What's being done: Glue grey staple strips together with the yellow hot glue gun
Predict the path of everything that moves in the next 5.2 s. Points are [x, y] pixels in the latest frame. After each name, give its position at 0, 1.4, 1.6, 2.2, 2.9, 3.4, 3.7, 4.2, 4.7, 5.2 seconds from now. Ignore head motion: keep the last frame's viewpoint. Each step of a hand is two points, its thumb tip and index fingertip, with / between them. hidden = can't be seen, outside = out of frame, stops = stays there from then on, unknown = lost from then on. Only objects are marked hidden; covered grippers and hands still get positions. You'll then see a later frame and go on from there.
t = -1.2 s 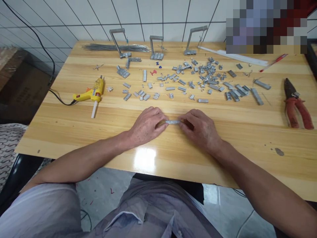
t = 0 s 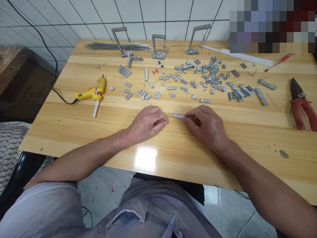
left hand: [167, 121]/[166, 123] [166, 122]/[164, 127] [163, 120]/[164, 124] [164, 122]/[162, 128] [165, 124]/[162, 129] [160, 124]/[161, 121] [162, 122]/[160, 127] [165, 124]/[162, 126] [163, 123]/[161, 127] [165, 123]/[163, 126]
right hand: [188, 117]/[186, 117] [194, 116]/[191, 114] [195, 117]/[190, 114] [197, 116]/[193, 113] [197, 116]/[193, 112] [196, 116]/[192, 113] [194, 117]/[191, 113] stops

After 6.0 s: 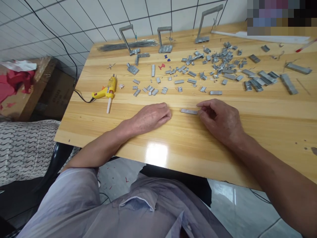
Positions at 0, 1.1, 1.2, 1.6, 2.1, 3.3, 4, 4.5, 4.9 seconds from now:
yellow hot glue gun: [109, 91] [109, 91] [109, 91] [109, 91] hidden [114, 91] [116, 102] [114, 101] [114, 98]
left hand: [170, 116]/[167, 120] [170, 113]/[169, 114] [166, 111]/[167, 114] [114, 78]/[114, 75] [119, 82]/[124, 81] [106, 98]/[110, 88] [104, 109]/[113, 102] [102, 108]/[111, 100] [103, 104]/[110, 96]
right hand: [202, 111]/[197, 108] [201, 112]/[197, 107] [202, 111]/[198, 107] [202, 110]/[199, 107] [201, 110]/[201, 109] [205, 107]/[205, 106] [205, 108]/[203, 107] stops

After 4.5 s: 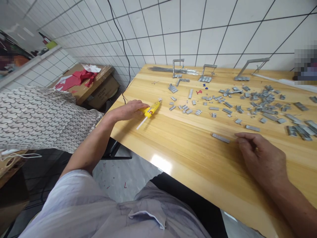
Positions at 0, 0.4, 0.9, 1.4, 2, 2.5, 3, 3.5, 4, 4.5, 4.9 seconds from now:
yellow hot glue gun: [151, 110] [151, 107] [150, 109] [149, 109] [148, 101] stops
grey staple strip: [220, 138] [220, 138] [220, 138] [220, 138] [220, 138] [220, 138] [220, 138] [227, 134] [221, 138] [217, 141] [218, 141]
left hand: [142, 113]/[149, 108] [142, 109]/[148, 105] [140, 111]/[147, 107] [140, 111]/[147, 107] [141, 102]/[146, 98] [187, 117]/[178, 120] [212, 132]/[201, 136] [210, 134]/[207, 135] [214, 139]/[215, 134] [212, 140]/[211, 139] [213, 142]/[214, 138]
right hand: [240, 141]/[235, 137] [240, 140]/[235, 137] [238, 141]/[235, 137] [238, 141]/[234, 138] [239, 140]/[233, 136] [243, 137]/[236, 135] [227, 142]/[226, 136] [233, 136]/[234, 143] [225, 138]/[227, 150] [218, 144]/[220, 143] [222, 142]/[220, 143]

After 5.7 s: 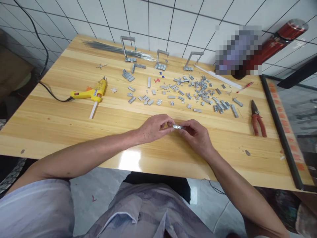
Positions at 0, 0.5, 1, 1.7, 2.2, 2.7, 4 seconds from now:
grey staple strip: [177, 127] [181, 126] [177, 129] [194, 124] [204, 121] stops
left hand: [173, 128]/[173, 126] [171, 127]/[172, 123] [175, 132]/[175, 129] [171, 130]/[174, 127] [172, 131]/[172, 130] [172, 131]/[174, 131] [175, 134]/[166, 136]
right hand: [179, 129]/[179, 127] [185, 127]/[182, 126] [179, 132]/[178, 126] [199, 126]/[196, 124] [205, 125]/[207, 125] [199, 127]/[193, 123] [237, 114]/[236, 114]

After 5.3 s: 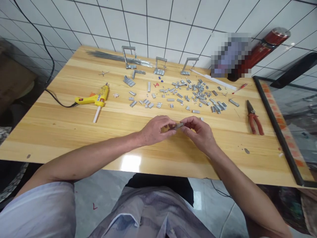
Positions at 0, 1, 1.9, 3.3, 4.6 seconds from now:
grey staple strip: [204, 122] [204, 122] [204, 122] [183, 116] [178, 125]
grey staple strip: [177, 126] [172, 117] [172, 122] stops
left hand: [176, 132]/[176, 128] [172, 118]/[173, 118] [176, 125]/[172, 121] [174, 125]/[171, 123] [179, 126]/[172, 124]
right hand: [180, 127]/[180, 125] [203, 116]/[196, 113] [207, 120]/[199, 121] [184, 118]/[183, 117] [175, 128]/[176, 124]

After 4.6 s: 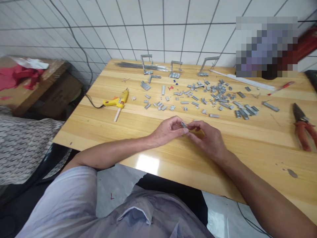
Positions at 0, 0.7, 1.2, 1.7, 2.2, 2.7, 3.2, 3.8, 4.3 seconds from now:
yellow hot glue gun: [119, 102] [119, 102] [121, 103] [149, 128] [157, 133] stops
grey staple strip: [184, 126] [194, 121] stops
left hand: [190, 131]/[184, 128] [110, 101]/[111, 95] [115, 107]/[117, 99] [149, 125]/[152, 121] [159, 132]/[160, 127] [159, 130]/[161, 129] [160, 130]/[161, 129] [159, 130]/[159, 130] [158, 130]/[158, 129]
right hand: [187, 132]/[188, 128] [192, 127]/[190, 126] [191, 127]/[190, 123] [191, 129]/[189, 126] [188, 131]/[185, 130] stops

